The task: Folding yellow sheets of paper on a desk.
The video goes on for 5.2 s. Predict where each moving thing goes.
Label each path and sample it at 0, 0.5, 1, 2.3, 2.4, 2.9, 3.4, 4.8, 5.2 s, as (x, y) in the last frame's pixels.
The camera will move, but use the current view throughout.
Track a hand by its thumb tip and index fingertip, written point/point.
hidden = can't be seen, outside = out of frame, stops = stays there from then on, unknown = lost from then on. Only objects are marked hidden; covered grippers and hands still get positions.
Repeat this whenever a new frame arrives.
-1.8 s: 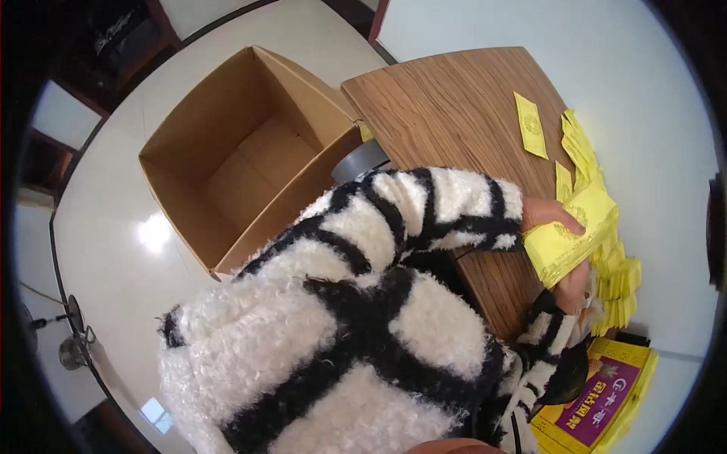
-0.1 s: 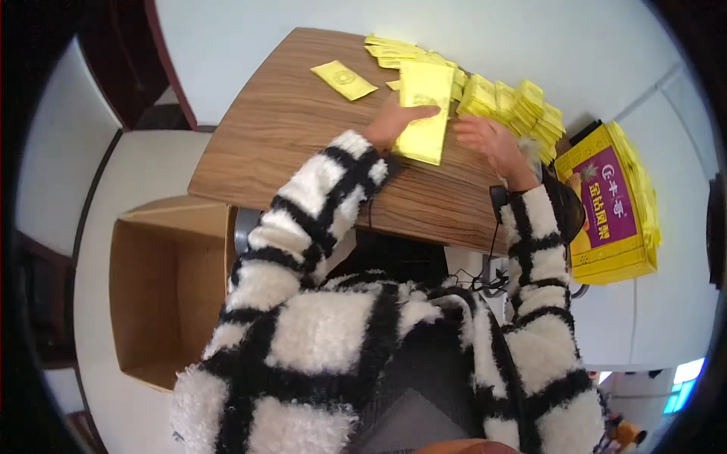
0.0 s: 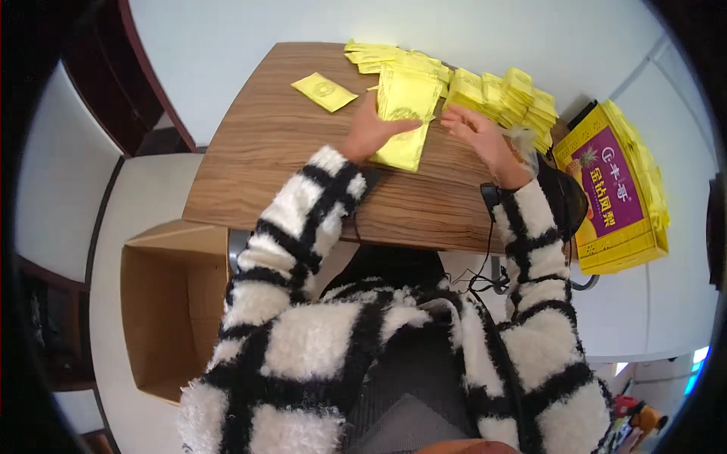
stack of yellow paper packets: (404, 116) (505, 139) (496, 152) (507, 167) (508, 166) (484, 176) (496, 188) (481, 182) (479, 180)
left hand: (418, 123)/(403, 97) (507, 162)/(495, 113) (503, 177)/(492, 125) (513, 190)/(507, 133) (514, 187)/(508, 130) (493, 195)/(490, 133) (511, 180)/(531, 166) (460, 144)/(459, 143) (461, 181)/(461, 172)
right hand: (453, 120)/(449, 107) (522, 148)/(541, 97) (504, 168)/(505, 100) (509, 174)/(508, 130) (511, 174)/(508, 130) (488, 178)/(484, 127) (487, 174)/(483, 140) (487, 183)/(483, 138) (486, 182)/(484, 141)

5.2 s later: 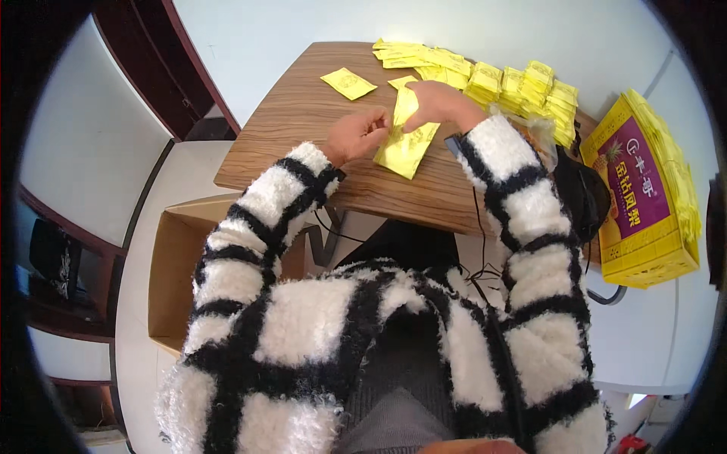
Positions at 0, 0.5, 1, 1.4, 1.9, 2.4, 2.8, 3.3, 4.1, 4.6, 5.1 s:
stack of yellow paper packets: (408, 132) (411, 119) (406, 115) (429, 100) (439, 120) (427, 142) (434, 141) stops
left hand: (385, 133)/(386, 126) (428, 170)/(422, 141) (456, 181)/(439, 163) (429, 173)/(414, 155) (437, 158)/(431, 130) (408, 156)/(424, 112) (414, 153)/(420, 122) (416, 156)/(422, 124) (417, 161)/(421, 125) (412, 161)/(419, 118) (411, 154)/(419, 106)
right hand: (410, 130)/(408, 99) (407, 125)/(409, 90) (409, 105)/(413, 95) (439, 92)/(436, 94) (444, 119)/(448, 111) (438, 148)/(448, 124) (447, 150)/(449, 120) (429, 155)/(432, 120) (437, 162)/(441, 130) (440, 160)/(440, 124) (454, 162)/(450, 128)

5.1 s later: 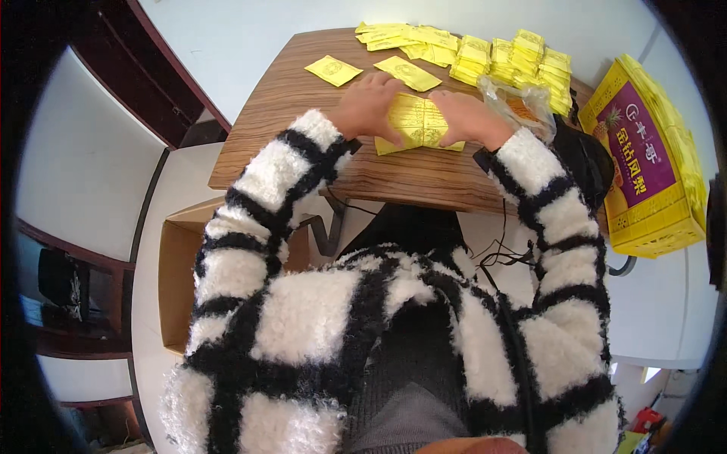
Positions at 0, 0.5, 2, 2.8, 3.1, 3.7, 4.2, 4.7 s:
stack of yellow paper packets: (419, 123) (425, 122) (377, 35) (384, 34) (390, 35) (402, 41) (409, 41) (414, 40)
left hand: (396, 136)/(400, 85) (407, 141)/(411, 103) (351, 27)/(382, 30) (357, 22)/(387, 27) (388, 38)/(380, 27) (406, 62)/(404, 33) (413, 63)/(410, 37) (416, 65)/(413, 36)
right hand: (444, 139)/(436, 104) (442, 139)/(435, 97) (397, 35)/(398, 33) (415, 36)/(414, 27) (399, 48)/(416, 21) (399, 58)/(410, 31) (409, 61)/(416, 38) (416, 56)/(420, 35)

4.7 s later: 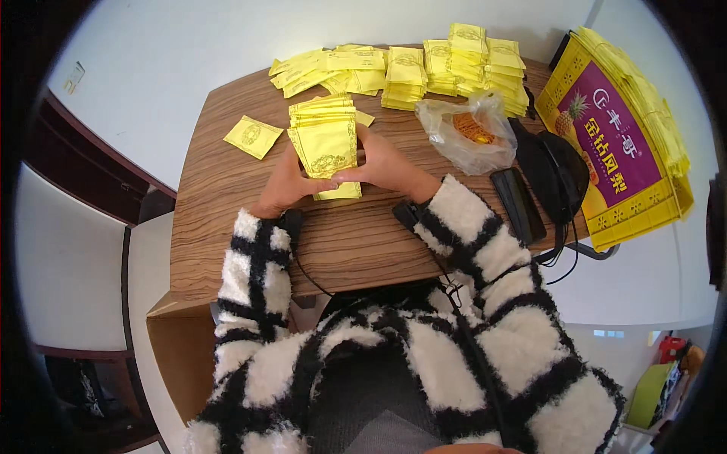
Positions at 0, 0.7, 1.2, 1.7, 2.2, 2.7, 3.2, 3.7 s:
stack of yellow paper packets: (326, 143) (322, 144) (314, 161) (322, 182) (315, 187) (311, 185) (325, 180) (321, 183)
left hand: (337, 184)/(325, 131) (338, 183)/(328, 140) (314, 179)/(308, 148) (298, 175)/(302, 168) (304, 186)/(282, 153) (311, 205)/(297, 161) (312, 203)/(302, 159) (315, 203)/(309, 160)
right hand: (335, 175)/(334, 127) (333, 179)/(333, 134) (323, 169)/(324, 152) (334, 151)/(351, 132) (329, 156)/(339, 124) (319, 197)/(306, 155) (355, 195)/(347, 137) (328, 197)/(312, 146)

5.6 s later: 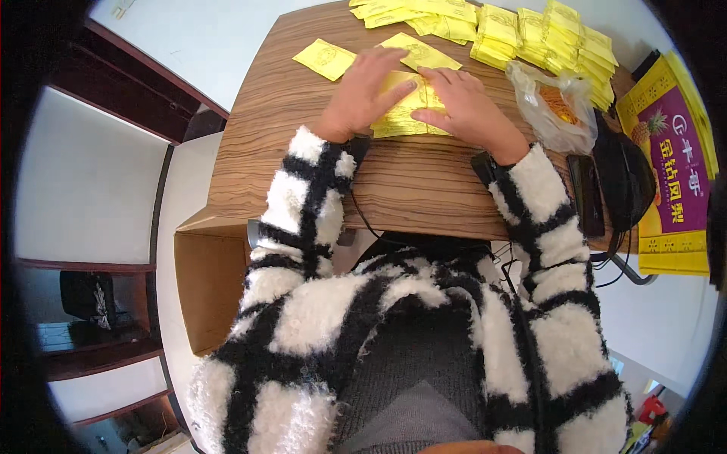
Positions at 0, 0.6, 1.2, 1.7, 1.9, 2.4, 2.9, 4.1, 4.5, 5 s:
stack of yellow paper packets: (418, 104) (425, 107) (423, 109) (437, 106) (446, 107) (475, 101) (501, 105) (529, 84) (515, 85) (513, 76)
left hand: (408, 79)/(400, 54) (417, 94)/(412, 72) (413, 96)/(410, 75) (423, 85)/(416, 59) (441, 116)/(426, 54) (461, 135)/(455, 64) (492, 129)/(496, 69) (540, 99)/(524, 65) (528, 98)/(514, 70) (529, 111)/(523, 59)
right hand: (422, 108)/(424, 71) (458, 75)/(457, 65) (455, 86)/(456, 85) (486, 85)/(485, 84) (494, 88)/(492, 86) (509, 95)/(508, 92) (531, 93)/(529, 97) (538, 105)/(515, 78) (527, 112)/(506, 81) (511, 101)/(513, 57)

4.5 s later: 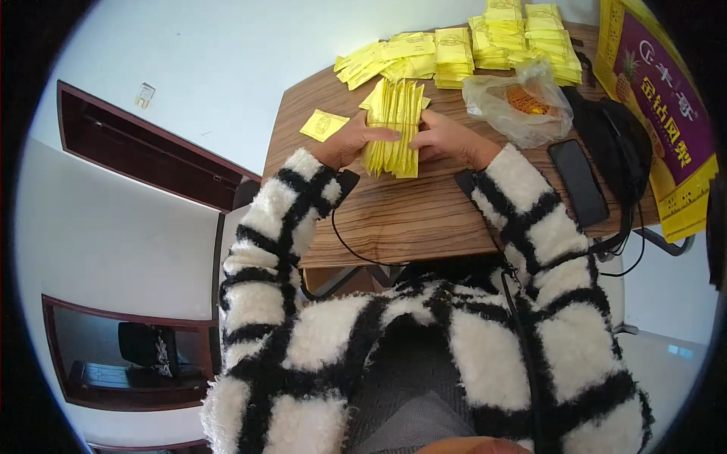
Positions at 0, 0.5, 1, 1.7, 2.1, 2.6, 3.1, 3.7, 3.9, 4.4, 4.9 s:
stack of yellow paper packets: (393, 127) (390, 122) (386, 130) (384, 128) (399, 123) (390, 114) (381, 88) (449, 18) (474, 23) (460, 30) (460, 30)
left hand: (399, 133)/(401, 112) (400, 143)/(391, 104) (401, 156)/(394, 123) (405, 157)/(392, 123) (397, 153)/(392, 121) (374, 123)/(389, 115) (363, 75)/(388, 78) outside/(456, 2) (457, 2)/(465, 8) (399, 25)/(402, 29) (294, 109)/(294, 111)
right hand: (409, 142)/(398, 123) (401, 138)/(396, 101) (404, 138)/(393, 114) (403, 137)/(393, 114) (409, 130)/(402, 109) (411, 127)/(399, 112) (415, 118)/(408, 114) (400, 134)/(399, 134) (411, 132)/(410, 133) (396, 147)/(392, 142) (371, 162)/(367, 158)

